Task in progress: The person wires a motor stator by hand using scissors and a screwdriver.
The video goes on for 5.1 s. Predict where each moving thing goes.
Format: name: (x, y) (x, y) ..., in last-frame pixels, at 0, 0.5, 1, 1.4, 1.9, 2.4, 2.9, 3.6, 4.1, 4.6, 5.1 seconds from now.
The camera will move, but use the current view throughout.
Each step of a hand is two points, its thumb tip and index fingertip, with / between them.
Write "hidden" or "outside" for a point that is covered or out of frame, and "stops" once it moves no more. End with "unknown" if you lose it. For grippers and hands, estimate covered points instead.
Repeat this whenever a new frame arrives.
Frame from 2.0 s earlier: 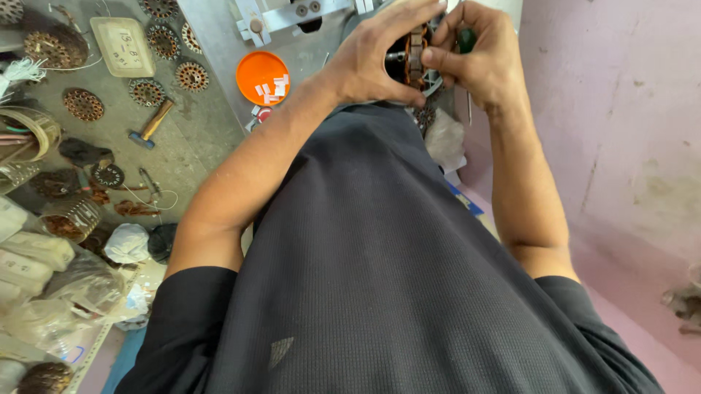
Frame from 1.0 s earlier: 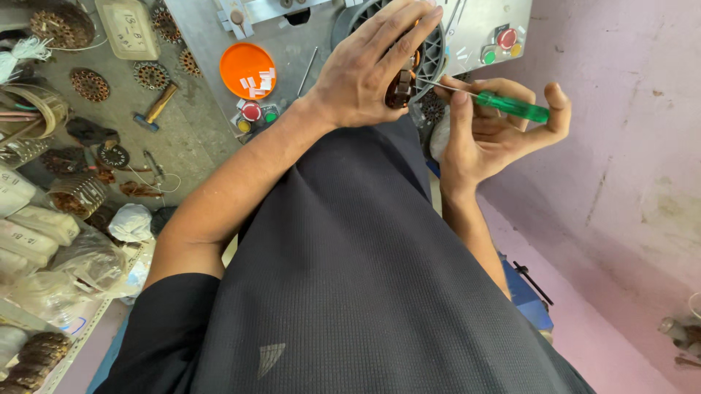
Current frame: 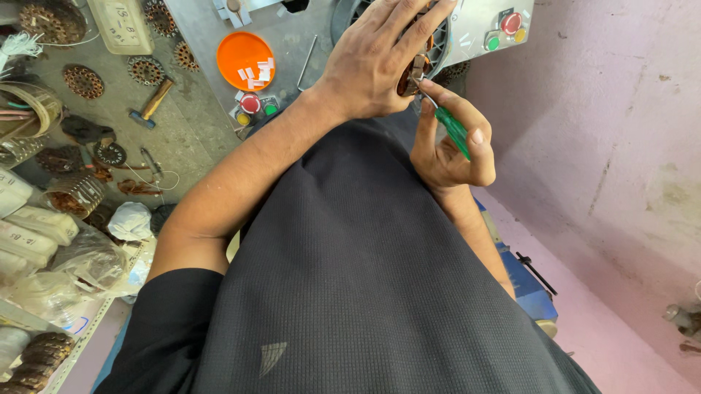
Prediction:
copper-wound motor stator with shaft: (415, 66) (428, 57) (442, 50) (453, 52) (443, 54) (428, 51) (419, 46) stops
green-handled screwdriver: (441, 115) (438, 110) (460, 109) (466, 91) (495, 63) (466, 71) (521, 70) (499, 88) (422, 90) (444, 104) (453, 111)
small white insulation paper piece: hidden hidden hidden hidden hidden hidden hidden hidden (388, 84) (402, 87) (407, 93)
left hand: (418, 74)/(442, 1) (419, 89)/(444, 2) (403, 59)/(434, 25) (408, 61)/(433, 37) (409, 58)/(429, 39) (397, 52)/(411, 19) (290, 26)/(297, 8) (288, 53)/(289, 36) (376, 86)/(376, 81) (397, 92)/(394, 79) (397, 95)/(396, 85)
right hand: (428, 98)/(473, 130) (422, 95)/(465, 124) (444, 94)/(490, 124) (443, 78)/(488, 106) (466, 55)/(538, 50) (449, 61)/(501, 71) (504, 56)/(577, 46) (506, 63)/(531, 48) (390, 100)/(396, 74) (409, 92)/(418, 81) (414, 90)/(424, 83)

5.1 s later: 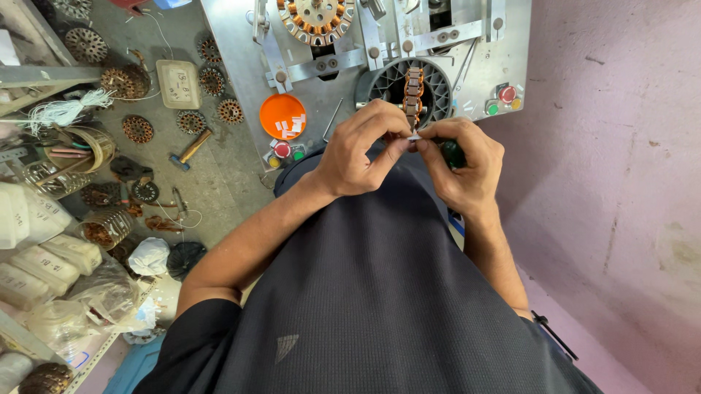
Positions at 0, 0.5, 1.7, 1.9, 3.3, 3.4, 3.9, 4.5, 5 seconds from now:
copper-wound motor stator with shaft: (413, 98) (413, 98) (413, 98) (413, 98) (411, 119) (410, 120) (408, 121) (408, 113) (429, 104)
green-handled screwdriver: (450, 153) (439, 154) (455, 159) (461, 153) (457, 116) (464, 112) (466, 109) (468, 104) (493, 129)
small white insulation paper piece: (414, 138) hidden (424, 142) (429, 134) (425, 117) (425, 118) hidden hidden hidden
left hand: (406, 139)/(405, 131) (405, 142)/(410, 140) (418, 141)/(416, 135) (422, 138)/(421, 128) (415, 119)/(430, 103) (416, 120)/(430, 102) (410, 138)/(428, 105) (413, 148)/(431, 76) (433, 148)/(437, 59)
right hand: (419, 136)/(427, 131) (423, 141)/(425, 134) (428, 141)/(436, 138) (433, 135)/(442, 130) (429, 122)/(434, 117) (429, 125)/(435, 119) (426, 125)/(435, 117) (441, 113)/(466, 74) (480, 125)/(541, 112)

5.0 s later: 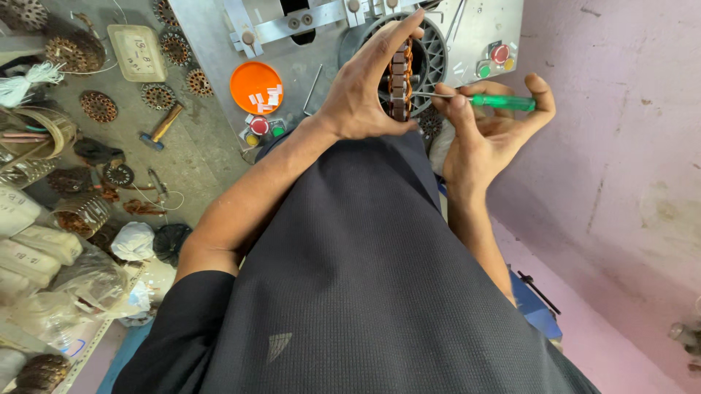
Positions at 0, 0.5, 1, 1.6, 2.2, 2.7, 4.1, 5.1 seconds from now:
copper-wound motor stator with shaft: (400, 80) (408, 84) (415, 85) (411, 89) (411, 92) (402, 80) stops
green-handled screwdriver: (476, 100) (456, 129) (450, 131) (467, 88) (459, 81) (516, 253) (414, 129) (431, 139)
small white insulation paper piece: hidden hidden hidden hidden hidden hidden (367, 121) (393, 126)
left hand: (414, 124)/(411, 23) (410, 124)/(428, 38) (409, 96)/(427, 67) (406, 88)/(423, 69) (406, 90)/(422, 69) (279, 93)/(275, 83) (366, 131)/(358, 116) (388, 133)/(386, 118)
right hand: (462, 96)/(527, 78) (432, 114)/(480, 139) (433, 111)/(467, 149) (448, 86)/(512, 76) (442, 80)/(487, 72) (453, 210)/(535, 234) (376, 122)/(381, 114) (401, 128)/(407, 120)

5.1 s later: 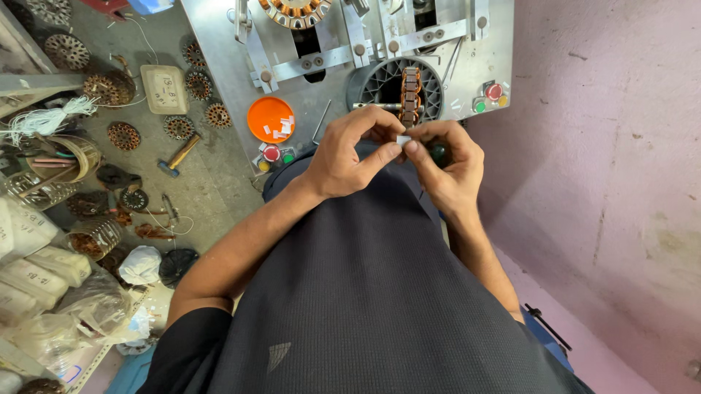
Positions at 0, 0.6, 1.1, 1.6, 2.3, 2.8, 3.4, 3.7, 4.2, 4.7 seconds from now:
copper-wound motor stator with shaft: (410, 101) (410, 101) (418, 106) (416, 109) (412, 116) (415, 115) (413, 112) (414, 105) (423, 105) (425, 107)
green-handled screwdriver: (437, 154) (444, 159) (454, 142) (444, 132) (456, 110) (463, 103) (459, 99) (474, 108) (484, 127) (460, 137)
small white insulation paper piece: (402, 140) (412, 140) (428, 110) (424, 109) hidden hidden hidden hidden hidden hidden
left hand: (398, 146)/(396, 132) (407, 139)/(409, 129) (405, 107)/(430, 82) (414, 106)/(430, 92) (411, 110)/(425, 94) (406, 134)/(426, 98) (406, 134)/(426, 86) (417, 154)/(430, 46) (422, 142)/(439, 63) (416, 110)/(433, 86)
right hand: (409, 143)/(415, 136) (418, 140)/(426, 135) (429, 116)/(437, 110) (428, 114)/(433, 110) (424, 119)/(431, 110) (425, 115)/(431, 107) (422, 115)/(436, 99) (481, 96)/(505, 68) (464, 121)/(534, 121) (443, 126)/(481, 147)

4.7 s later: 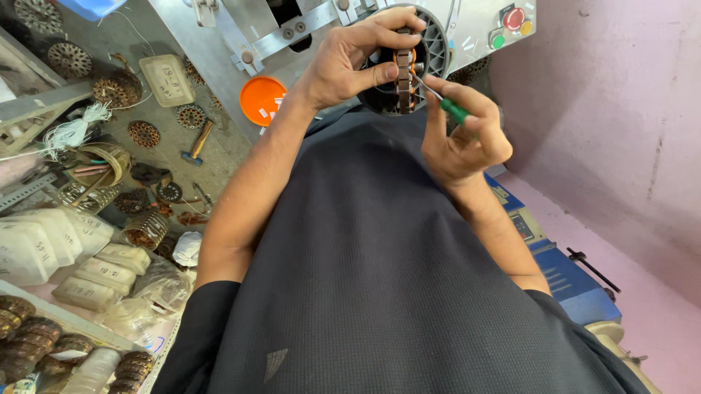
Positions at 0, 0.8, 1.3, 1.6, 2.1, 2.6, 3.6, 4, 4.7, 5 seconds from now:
copper-wound motor stator with shaft: (404, 72) (400, 79) (404, 69) (394, 62) (394, 62) (394, 62) (394, 62) (394, 62) (398, 77) (400, 79)
green-handled screwdriver: (447, 105) (464, 44) (462, 76) (504, 348) (439, 212) (406, 140) (409, 135) (439, 130) (461, 105) (454, 108)
small white insulation paper piece: hidden hidden hidden hidden hidden (269, 98) (353, 112) (394, 119) (425, 76) (417, 80)
left hand: (396, 76)/(411, 43) (395, 72)/(408, 49) (376, 64)/(382, 44) (266, 95)/(260, 87) (263, 113)/(253, 102) (268, 106)/(263, 106) (371, 133)/(368, 126) (385, 126)/(385, 112) (420, 120)/(424, 8) (423, 99)/(423, 11)
right hand: (428, 93)/(470, 116) (445, 47)/(501, 14) (446, 72)/(491, 74) (408, 269)/(443, 279) (377, 262)/(368, 271) (373, 127)/(358, 115) (385, 127)/(388, 121) (402, 123)/(409, 113) (431, 80)/(440, 73) (424, 85)/(433, 79)

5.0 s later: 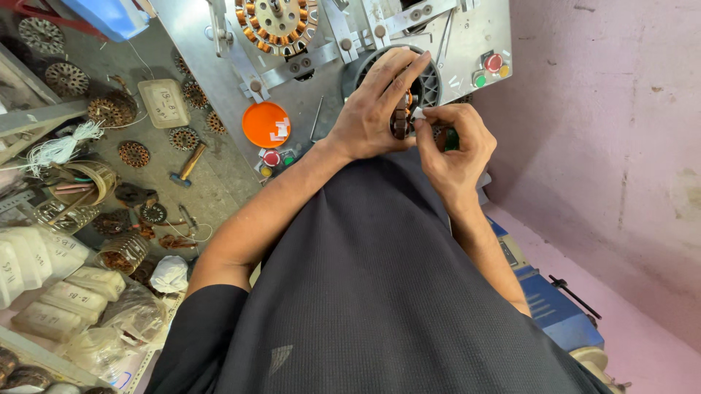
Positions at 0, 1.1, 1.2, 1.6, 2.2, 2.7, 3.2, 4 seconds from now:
green-handled screwdriver: (450, 138) (451, 142) (450, 143) (449, 145) (433, 148) (433, 133) (454, 109) (454, 111)
left hand: (422, 130)/(426, 57) (421, 138)/(428, 71) (420, 138)/(429, 71) (394, 120)/(423, 82) (399, 117)/(421, 98) (404, 118)/(417, 101) (396, 137)/(412, 101) (395, 145)/(411, 77)
right hand: (424, 117)/(432, 113) (422, 121)/(431, 117) (422, 122)/(431, 117) (422, 122)/(431, 119) (416, 121)/(421, 121) (415, 122)/(417, 115) (415, 123)/(419, 112) (421, 114)/(439, 84)

